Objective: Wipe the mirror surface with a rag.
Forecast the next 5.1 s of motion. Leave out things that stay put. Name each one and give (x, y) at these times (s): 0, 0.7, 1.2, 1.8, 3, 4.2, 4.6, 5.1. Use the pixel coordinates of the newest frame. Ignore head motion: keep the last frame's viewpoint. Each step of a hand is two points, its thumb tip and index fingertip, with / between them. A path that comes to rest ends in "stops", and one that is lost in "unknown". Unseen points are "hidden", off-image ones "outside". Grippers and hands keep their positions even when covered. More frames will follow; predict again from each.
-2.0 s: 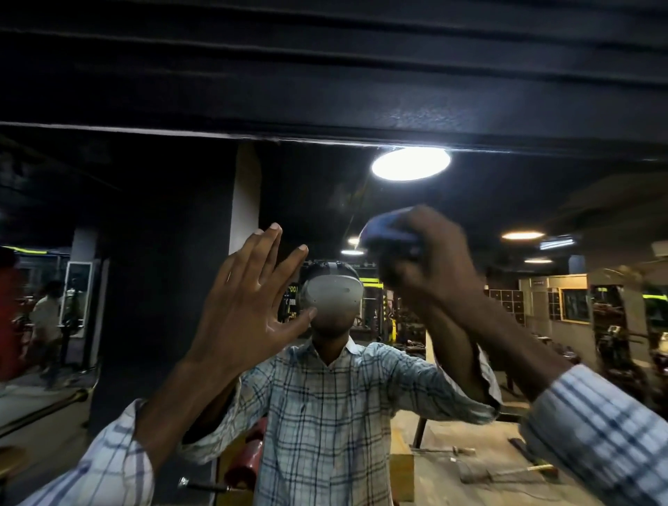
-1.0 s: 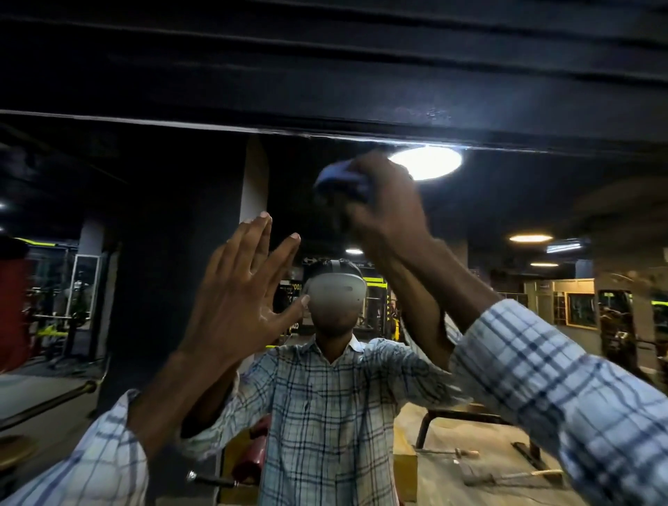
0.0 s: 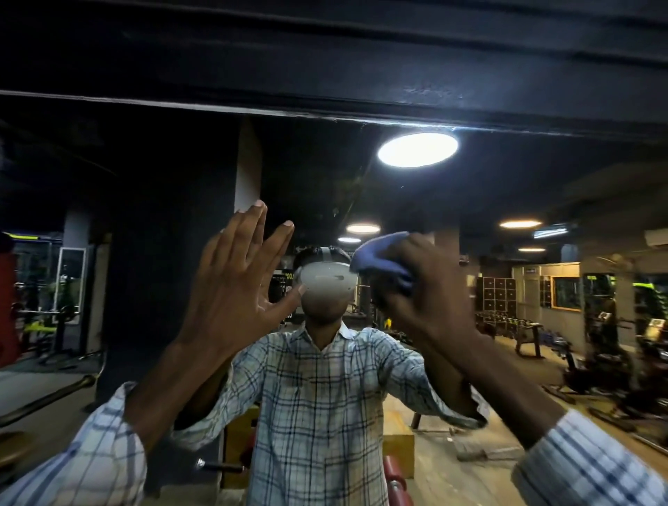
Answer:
blue rag: (382, 258) (420, 261) (301, 284) (365, 151) (274, 140) (99, 212) (75, 214) (44, 159)
left hand: (300, 285)/(280, 220) (288, 286)/(269, 220) (269, 283)/(254, 222) (226, 289)/(208, 227) (176, 284)/(165, 222) (24, 272)/(19, 207) (11, 273)/(6, 208) outside
right hand: (380, 278)/(381, 263) (416, 276)/(420, 260) (310, 307)/(301, 287) (364, 164)/(374, 145) (279, 154)/(286, 140) (101, 233)/(102, 214) (83, 243)/(74, 220) (45, 182)/(47, 163)

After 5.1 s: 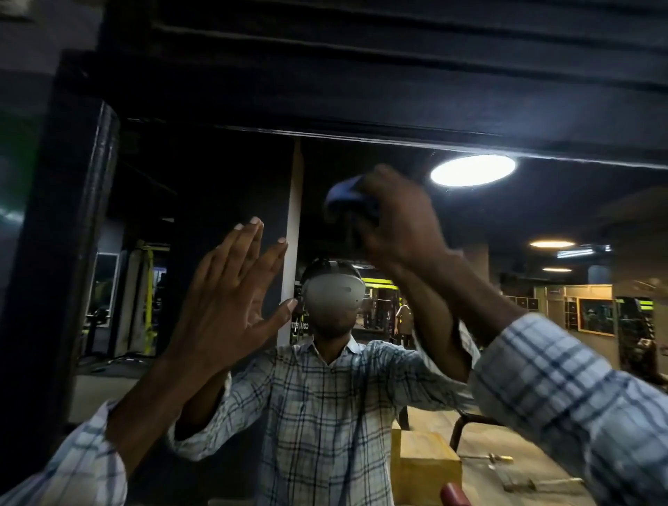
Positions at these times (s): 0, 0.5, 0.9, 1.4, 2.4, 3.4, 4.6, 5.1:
blue rag: (351, 195) (325, 234) (288, 248) (241, 212) (237, 136) (143, 130) (105, 284) (152, 278)
left hand: (291, 301)/(275, 238) (275, 302)/(261, 237) (259, 300)/(242, 236) (207, 299)/(185, 227) (176, 305)/(151, 231) (117, 320)/(100, 246) (63, 357)/(35, 256) (47, 365)/(36, 259)
right hand: (348, 215)/(351, 199) (328, 259)/(322, 236) (299, 272)/(286, 249) (245, 232)/(243, 209) (230, 145)/(245, 137) (134, 136)/(156, 125) (103, 305)/(104, 283) (146, 295)/(151, 275)

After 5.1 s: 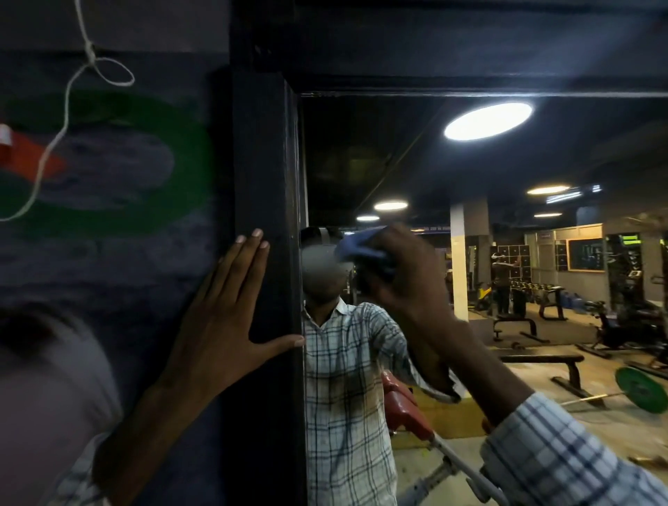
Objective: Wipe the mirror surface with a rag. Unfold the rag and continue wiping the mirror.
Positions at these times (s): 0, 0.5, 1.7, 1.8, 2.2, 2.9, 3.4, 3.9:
blue rag: (364, 248) (381, 271) (461, 416) (459, 415) (459, 407) (441, 369) (457, 274) (334, 269)
left hand: (306, 335)/(260, 242) (307, 339)/(268, 256) (434, 398)/(415, 395) (419, 388)/(402, 366) (423, 371)/(394, 347) (404, 366)/(401, 335) (358, 317)/(346, 282) (327, 329)/(287, 232)
right hand: (360, 265)/(363, 245) (374, 285)/(377, 269) (501, 394)/(483, 423) (502, 395)/(488, 419) (487, 428)/(460, 363) (434, 384)/(438, 348) (446, 280)/(457, 269) (335, 290)/(335, 268)

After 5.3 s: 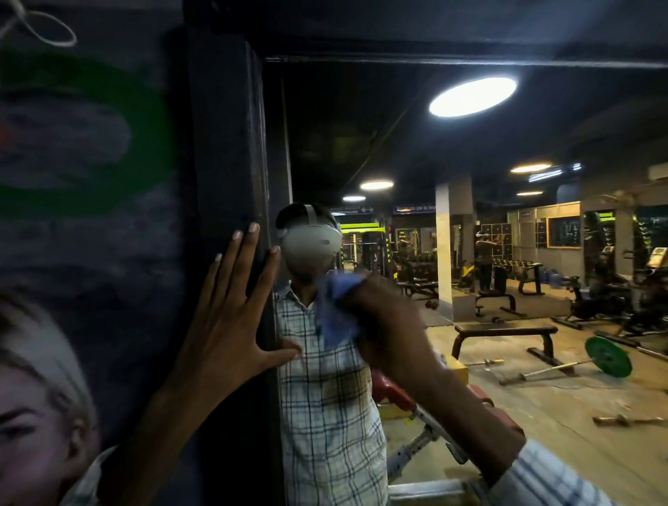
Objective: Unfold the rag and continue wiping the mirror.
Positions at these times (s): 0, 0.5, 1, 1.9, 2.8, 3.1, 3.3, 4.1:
blue rag: (340, 306) (404, 258) (524, 184) (529, 319) (582, 232) (542, 240) (618, 148) (641, 215)
left hand: (302, 355)/(271, 244) (356, 338)/(304, 243) (402, 335)/(344, 241) (462, 325)/(424, 250) (522, 307)/(497, 242) (526, 304)/(499, 240) (525, 303)/(499, 238) (583, 301)/(557, 235)
right hand: (351, 320)/(333, 295) (414, 257)/(390, 252) (511, 196)/(515, 191) (527, 321)/(524, 304) (584, 241)/(591, 223) (545, 255)/(547, 236) (615, 150)/(617, 151) (638, 230)/(646, 214)

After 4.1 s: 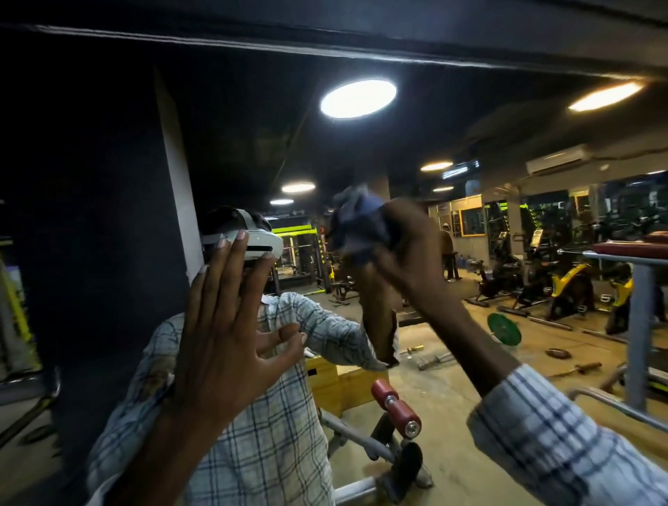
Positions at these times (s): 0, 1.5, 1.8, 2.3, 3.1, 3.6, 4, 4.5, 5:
blue rag: (363, 221) (429, 257) (408, 209) (496, 285) (571, 267) (586, 199) (609, 172) (623, 241) (634, 283)
left hand: (299, 326)/(261, 252) (392, 308)/(359, 251) (393, 309)/(355, 254) (426, 300)/(407, 252) (509, 278)/(497, 243) (524, 276)/(513, 239) (531, 274)/(508, 240) (538, 274)/(511, 241) (574, 273)/(549, 239)
right hand: (364, 237)/(365, 220) (437, 267)/(430, 251) (417, 222)/(415, 209) (494, 292)/(499, 273) (565, 275)/(574, 256) (580, 206)/(587, 198) (607, 182)/(612, 170) (618, 252)/(627, 237) (630, 291)/(632, 277)

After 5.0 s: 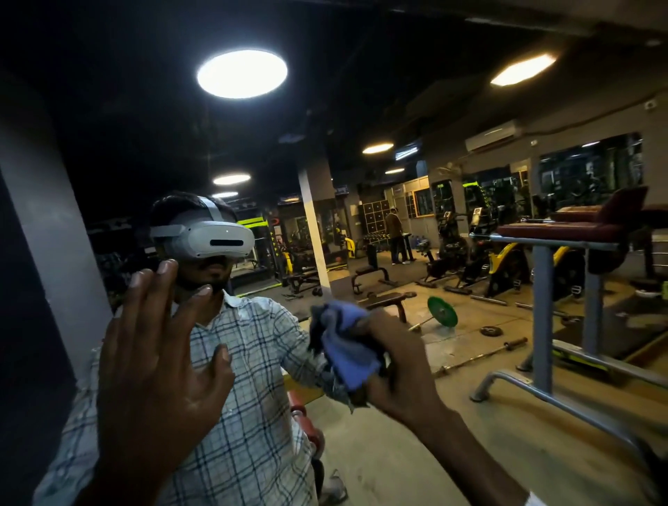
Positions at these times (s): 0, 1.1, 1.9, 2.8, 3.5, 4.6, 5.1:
blue rag: (350, 342) (438, 184) (474, 194) (521, 227) (518, 208) (528, 83) (565, 167)
left hand: (225, 346)/(199, 287) (318, 321)/(278, 253) (393, 294)/(329, 238) (445, 279)/(383, 230) (472, 256)/(432, 213) (483, 258)/(435, 215) (500, 252)/(454, 211)
right hand: (345, 356)/(345, 335) (432, 191)/(440, 175) (474, 200)/(473, 189) (518, 238)/(519, 221) (516, 212)/(516, 201) (526, 94)/(529, 81) (557, 174)/(564, 161)

